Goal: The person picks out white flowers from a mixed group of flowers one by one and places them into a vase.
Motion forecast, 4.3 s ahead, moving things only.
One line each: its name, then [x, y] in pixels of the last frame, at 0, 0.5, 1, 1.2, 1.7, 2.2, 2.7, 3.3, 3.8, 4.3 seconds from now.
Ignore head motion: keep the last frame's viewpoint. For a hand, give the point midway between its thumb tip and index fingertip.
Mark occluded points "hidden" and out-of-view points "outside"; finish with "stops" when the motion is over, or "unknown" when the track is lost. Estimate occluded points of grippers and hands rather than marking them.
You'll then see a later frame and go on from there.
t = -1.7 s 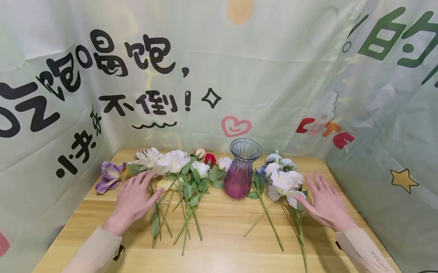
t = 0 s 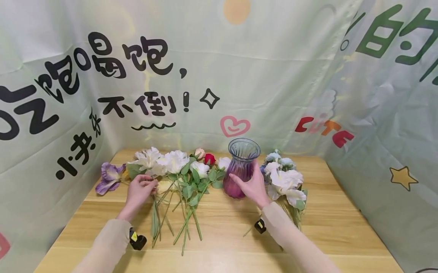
purple and blue glass vase: [240, 169] [235, 171] [232, 171] [229, 172] stops
white iris flower: [147, 159] [149, 157] [146, 148] [146, 145] [160, 131] [170, 124] [180, 115] [189, 98] [192, 75] [203, 68]
left hand: [157, 180] [158, 179] [157, 173] [157, 169] [167, 156] [176, 148] [185, 141] [195, 125] [201, 106] [213, 101]
right hand: [243, 166] [238, 168] [235, 170] [232, 170] stops

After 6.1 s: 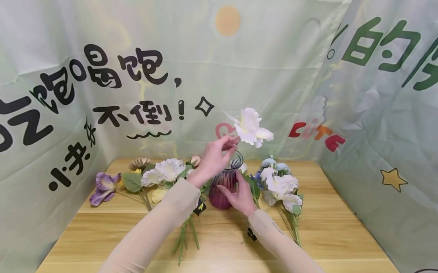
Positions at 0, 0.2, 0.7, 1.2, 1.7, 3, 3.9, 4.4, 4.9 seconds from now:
white iris flower: [250, 128] [252, 137] [246, 155] stops
left hand: [241, 146] [242, 152] [231, 152] [220, 149] [202, 150] [175, 183] [177, 196] [181, 201] [181, 200]

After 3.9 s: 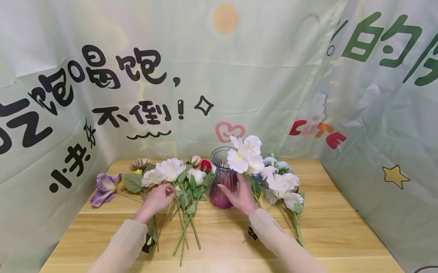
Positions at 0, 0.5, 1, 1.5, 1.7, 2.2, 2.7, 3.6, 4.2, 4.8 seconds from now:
white iris flower: [153, 177] [153, 177] [152, 176] [147, 169] [143, 166] [141, 155] [146, 147] [153, 160] [149, 173] [151, 173]
white iris flower: [171, 168] [171, 168] [171, 168] [168, 162] [164, 158] [165, 151] [170, 147] [171, 156] [175, 160] [183, 165]
left hand: [178, 195] [182, 201] [182, 200] [178, 196] [176, 192] [172, 184] [171, 180] [171, 190] [172, 188] [170, 182]

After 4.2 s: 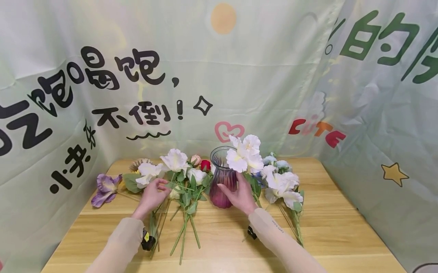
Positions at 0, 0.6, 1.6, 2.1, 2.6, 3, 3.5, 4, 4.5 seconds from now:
white iris flower: [149, 174] [151, 173] [147, 149] [162, 127] [186, 105] [196, 88] [216, 94] [227, 114] [234, 128]
left hand: [172, 188] [170, 182] [162, 169] [174, 151] [192, 132] [205, 118] [219, 124] [227, 136] [229, 147]

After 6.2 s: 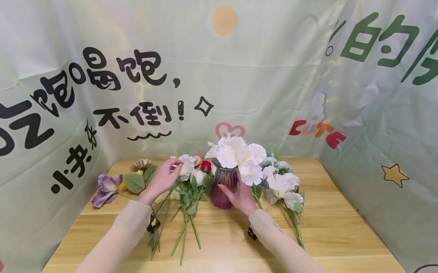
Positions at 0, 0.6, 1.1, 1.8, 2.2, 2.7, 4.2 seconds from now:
white iris flower: [185, 165] [185, 165] [185, 165] [184, 167] [183, 166] [178, 158] [170, 123]
left hand: [185, 164] [174, 182] [174, 192] [180, 193] [177, 192] [173, 186] [176, 149]

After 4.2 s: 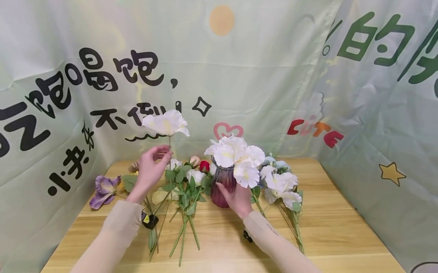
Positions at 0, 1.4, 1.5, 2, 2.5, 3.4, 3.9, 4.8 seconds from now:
white iris flower: [166, 124] [150, 90] [149, 87] [159, 93] [174, 108] [199, 136] [205, 147] [206, 149]
left hand: [174, 150] [178, 117] [178, 115] [184, 117] [196, 127] [213, 148] [212, 162] [195, 176]

